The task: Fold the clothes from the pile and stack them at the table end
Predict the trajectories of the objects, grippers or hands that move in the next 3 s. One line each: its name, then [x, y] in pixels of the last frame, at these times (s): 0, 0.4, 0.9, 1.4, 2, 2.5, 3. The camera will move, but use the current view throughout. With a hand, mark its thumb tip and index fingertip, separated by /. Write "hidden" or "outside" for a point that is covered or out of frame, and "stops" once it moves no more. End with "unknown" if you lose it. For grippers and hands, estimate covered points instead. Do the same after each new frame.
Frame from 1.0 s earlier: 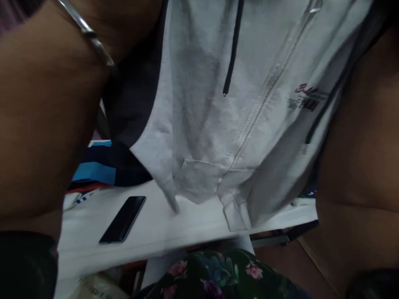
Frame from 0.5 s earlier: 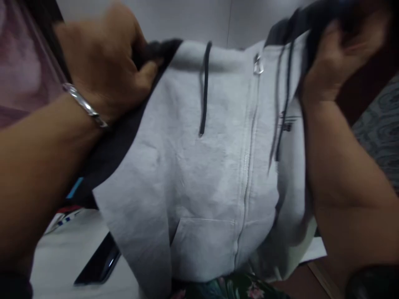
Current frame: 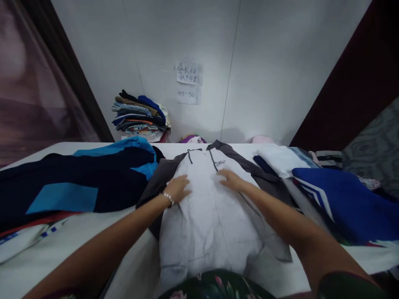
light grey zip hoodie with dark sleeves: [209, 203] [215, 212] [218, 217] [211, 227] [210, 219] [209, 214] [208, 220]
left hand: [189, 189]/[189, 182] [174, 219]/[170, 211] [180, 255]/[180, 241] [130, 247]/[132, 250] unknown
right hand: [222, 179]/[217, 171] [262, 209]/[258, 199] [278, 236]/[280, 213] [286, 246]/[281, 226] [296, 221]/[298, 209] [290, 177]/[290, 169] [229, 229]/[215, 221]

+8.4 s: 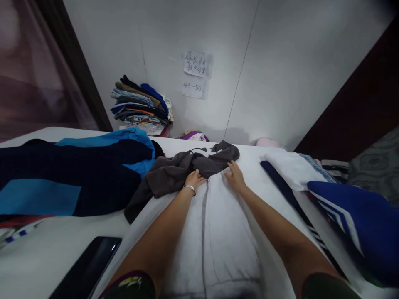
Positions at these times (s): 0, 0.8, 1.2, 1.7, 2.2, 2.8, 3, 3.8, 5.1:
light grey zip hoodie with dark sleeves: [203, 216] [197, 223] [190, 222] [192, 221] [194, 217] [196, 217] [196, 216] [197, 218] [194, 240]
left hand: [198, 169]/[200, 169] [202, 170]/[201, 170] [174, 175]/[172, 174] [161, 131]/[162, 130] [154, 132]/[160, 131] unknown
right hand: [224, 172]/[226, 165] [213, 204]/[216, 192] [212, 204]/[216, 191] [212, 204]/[215, 192] [217, 185]/[218, 174] unknown

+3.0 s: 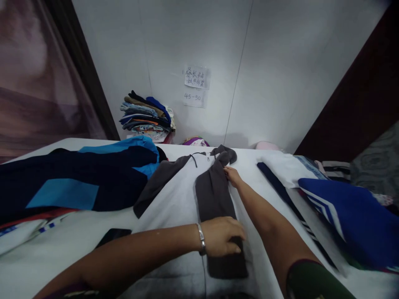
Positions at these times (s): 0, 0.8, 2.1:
light grey zip hoodie with dark sleeves: [196, 212] [198, 214] [194, 231]
left hand: [239, 254]/[246, 245] [227, 244]/[225, 238] outside/[239, 264]
right hand: [222, 167]/[220, 168] [227, 179]/[229, 170] [247, 245]/[245, 227]

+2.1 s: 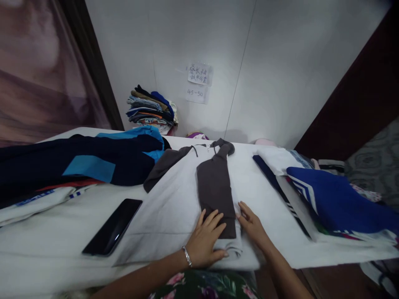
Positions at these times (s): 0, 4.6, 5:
light grey zip hoodie with dark sleeves: [193, 203] [207, 180] [209, 181]
left hand: [229, 260]/[229, 227] [147, 191]/[161, 187] [189, 202]/[191, 189]
right hand: [236, 215]/[236, 204] [278, 205]/[284, 200] [276, 162]/[283, 156]

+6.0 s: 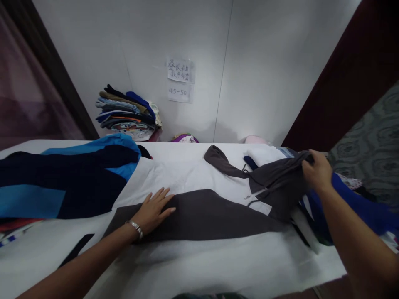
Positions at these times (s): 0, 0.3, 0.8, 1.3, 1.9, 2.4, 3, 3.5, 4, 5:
light grey zip hoodie with dark sleeves: [203, 195] [201, 197] [199, 198] [201, 197] [199, 198] [200, 198] [198, 200] [200, 199] [206, 208] [202, 208]
left hand: [174, 210]/[175, 197] [176, 210]/[175, 196] [177, 211]/[176, 198] [177, 210]/[176, 197] [177, 210]/[175, 197] [177, 210]/[176, 197] [165, 171]/[170, 161] [156, 163]/[160, 163] [142, 210]/[150, 207] [143, 184]/[135, 183]

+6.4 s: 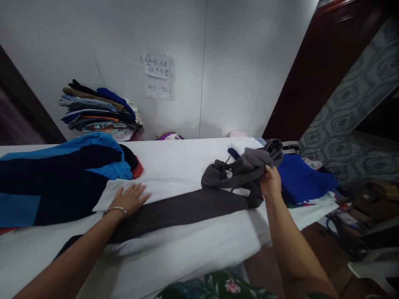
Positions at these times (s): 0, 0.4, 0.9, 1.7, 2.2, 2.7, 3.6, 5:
light grey zip hoodie with dark sleeves: [190, 197] [190, 200] [188, 197] [187, 201] [194, 195] [195, 198] [199, 198] [185, 190]
left hand: [146, 195]/[146, 188] [165, 187]/[165, 181] [189, 212]/[188, 195] unknown
right hand: [265, 166]/[264, 163] [278, 188]/[276, 175] [209, 221]/[197, 218] [224, 168]/[219, 166] [227, 163]/[227, 164] [226, 164]/[224, 164] [204, 183]/[202, 178] [267, 162]/[271, 153]

